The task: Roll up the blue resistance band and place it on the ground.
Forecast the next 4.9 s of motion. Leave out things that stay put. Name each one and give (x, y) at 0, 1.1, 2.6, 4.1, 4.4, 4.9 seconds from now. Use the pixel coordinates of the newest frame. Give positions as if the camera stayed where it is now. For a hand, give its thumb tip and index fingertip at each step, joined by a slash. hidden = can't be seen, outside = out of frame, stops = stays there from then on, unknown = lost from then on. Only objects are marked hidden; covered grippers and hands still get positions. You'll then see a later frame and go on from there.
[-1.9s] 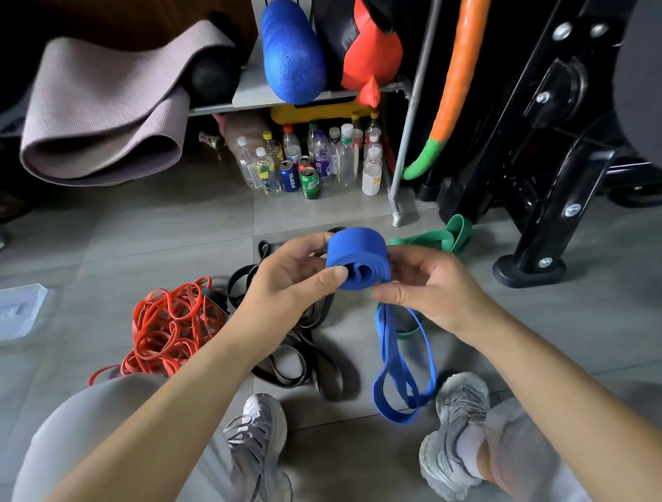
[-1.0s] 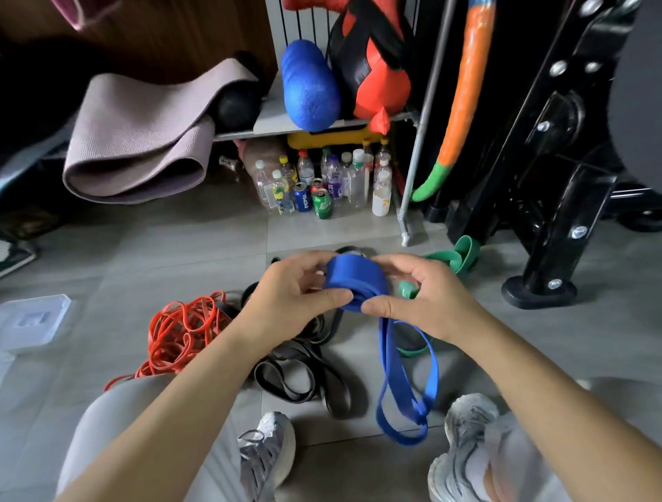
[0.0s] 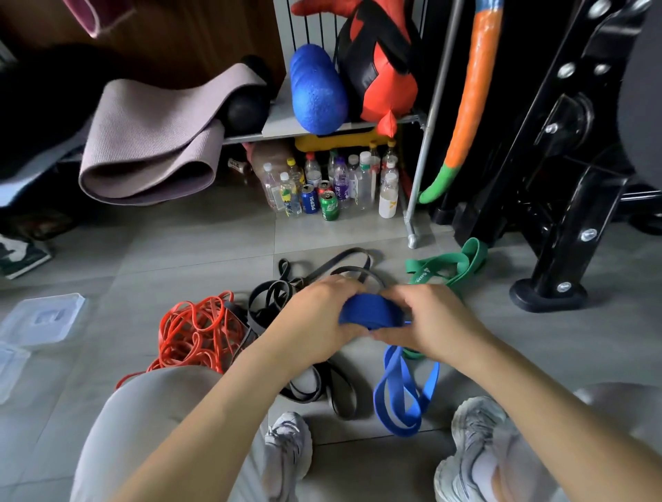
blue resistance band: (370, 313) (370, 323) (372, 290) (380, 289) (373, 259) (385, 293)
left hand: (373, 322)/(375, 285) (373, 334)/(379, 296) (354, 300)/(350, 267) (364, 296)/(398, 258) (361, 268)/(377, 218) (368, 304)/(400, 249)
right hand: (365, 330)/(371, 308) (362, 343)/(365, 315) (391, 322)/(382, 281) (372, 304)/(374, 278) (398, 288)/(391, 244) (390, 303)/(382, 274)

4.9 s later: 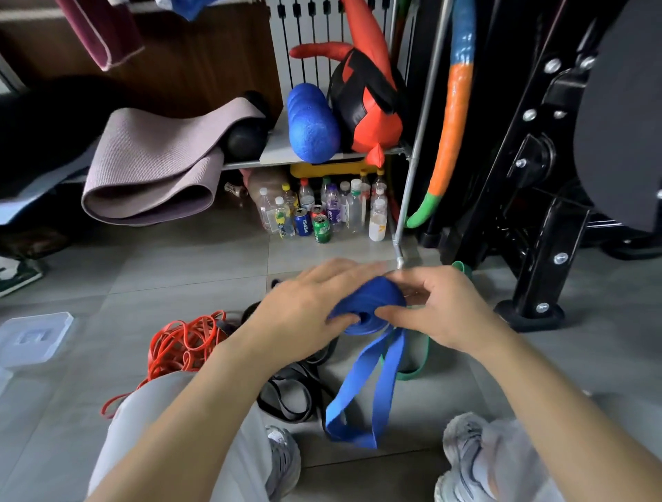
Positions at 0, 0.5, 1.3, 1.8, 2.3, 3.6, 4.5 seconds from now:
blue resistance band: (370, 304) (362, 278) (379, 303) (376, 310) (373, 311) (364, 284) (365, 293)
left hand: (356, 315)/(383, 265) (351, 290)/(358, 235) (363, 308)/(381, 263) (368, 321)/(362, 277) (359, 320)/(377, 274) (357, 292)/(344, 245) (363, 301)/(359, 253)
right hand: (375, 313)/(368, 287) (385, 316)/(378, 271) (383, 328)/(382, 284) (383, 323)/(379, 298) (383, 329)/(377, 287) (394, 309)/(389, 267) (385, 310)/(386, 270)

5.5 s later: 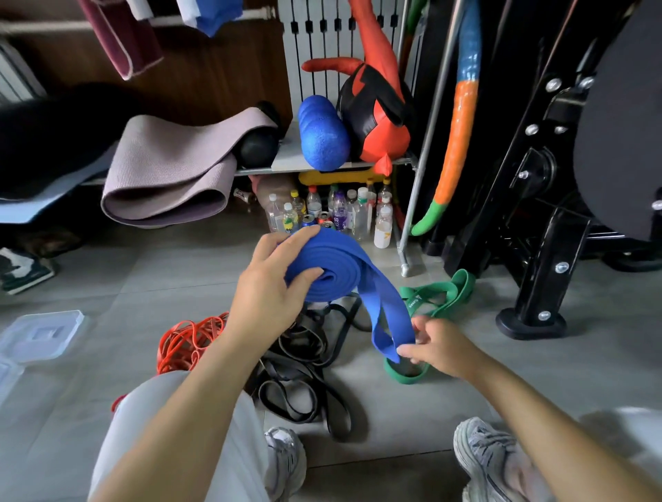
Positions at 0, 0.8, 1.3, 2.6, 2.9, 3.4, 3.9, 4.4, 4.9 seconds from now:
blue resistance band: (331, 267) (334, 290) (369, 305) (381, 309) (371, 289) (383, 282) (393, 280) (482, 253) (467, 335)
left hand: (315, 266)/(314, 224) (317, 291)/(324, 251) (351, 304)/(362, 264) (368, 307)/(382, 270) (352, 287)/(357, 248) (360, 279)/(361, 239) (373, 273)/(367, 238) (459, 253)/(441, 220) (435, 338)/(440, 346)
right hand: (398, 350)/(408, 346) (441, 331)/(445, 333) (386, 327)/(385, 296) (402, 310)/(409, 289) (400, 313)/(398, 295) (396, 302)/(389, 274) (409, 288)/(416, 272) (474, 255)/(479, 247) (470, 339)/(476, 342)

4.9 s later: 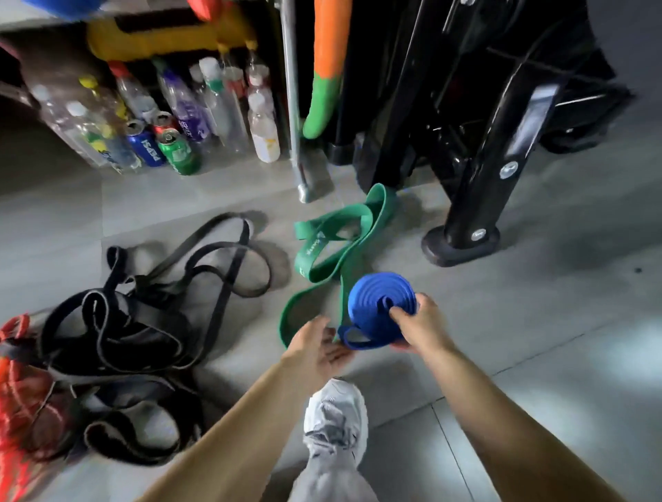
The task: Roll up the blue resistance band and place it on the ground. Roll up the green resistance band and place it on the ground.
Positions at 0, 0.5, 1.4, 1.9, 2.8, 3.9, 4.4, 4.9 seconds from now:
blue resistance band: (381, 306) (397, 331) (375, 409) stops
green resistance band: (336, 252) (336, 252) (328, 250) (107, 370) outside outside outside outside
left hand: (334, 318)/(342, 332) (358, 346)/(358, 348) (283, 289)/(269, 261) outside unknown
right hand: (386, 307)/(396, 306) (403, 338)/(420, 338) (351, 323)/(367, 291) (24, 477)/(82, 273) unknown

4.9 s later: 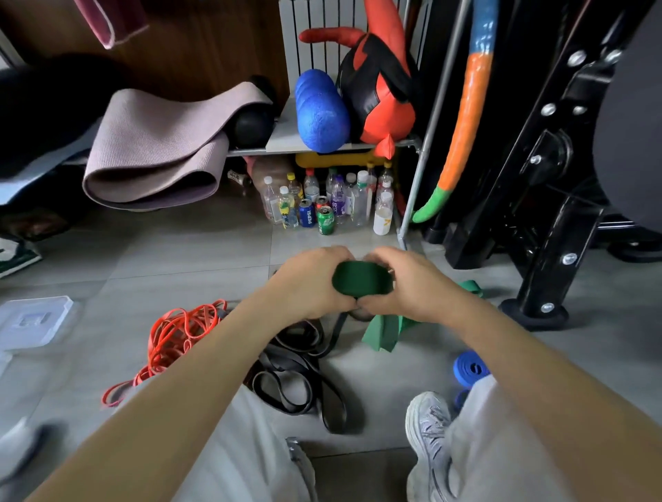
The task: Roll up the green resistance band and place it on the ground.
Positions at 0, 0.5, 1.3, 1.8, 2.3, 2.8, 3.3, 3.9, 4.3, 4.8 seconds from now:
green resistance band: (362, 279) (372, 258) (392, 293) (400, 271) (388, 294) (389, 248) (385, 308) (390, 238) (385, 287) (385, 255)
left hand: (360, 298)/(357, 266) (373, 273)/(371, 237) (388, 305)/(394, 268) (387, 292)/(390, 257) (389, 304)/(393, 265) (388, 258)/(380, 227) (381, 320)/(383, 284) (389, 257)/(380, 223) (379, 297)/(376, 238) (371, 267)/(373, 227)
right hand: (357, 303)/(358, 266) (365, 292)/(370, 249) (394, 324)/(394, 282) (408, 296)/(407, 260) (395, 322)/(391, 284) (394, 282)/(399, 244) (378, 324)/(380, 293) (409, 258)/(402, 219) (382, 307)/(381, 267) (395, 297)/(396, 257)

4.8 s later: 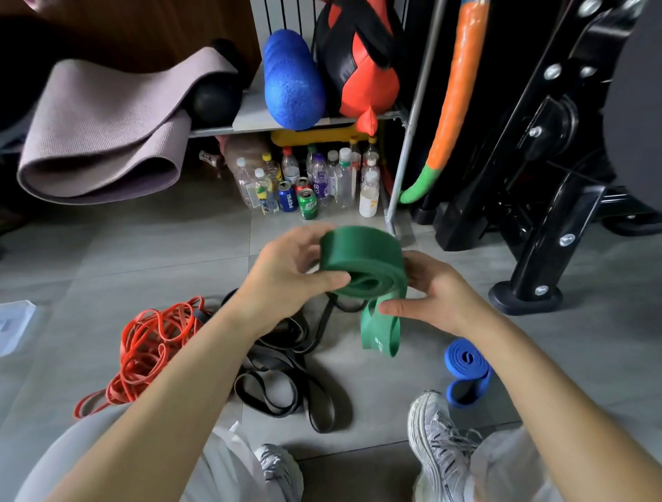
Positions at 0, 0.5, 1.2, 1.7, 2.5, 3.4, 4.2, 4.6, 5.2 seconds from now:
green resistance band: (362, 264) (363, 233) (355, 269) (367, 249) (360, 255) (374, 264) (375, 281) (362, 250) (358, 258)
left hand: (344, 281)/(346, 231) (353, 256)/(349, 228) (351, 284)/(347, 233) (363, 270)/(345, 216) (353, 272)/(342, 209) (356, 263)/(354, 231) (371, 294)/(389, 236) (363, 263)/(349, 200) (353, 261)/(339, 217)
right hand: (375, 312)/(377, 263) (376, 266)/(383, 226) (377, 306)/(375, 251) (379, 288)/(389, 240) (384, 297)/(393, 244) (393, 303)/(391, 259) (392, 304)/(394, 248) (400, 292)/(392, 244) (390, 293)/(390, 251)

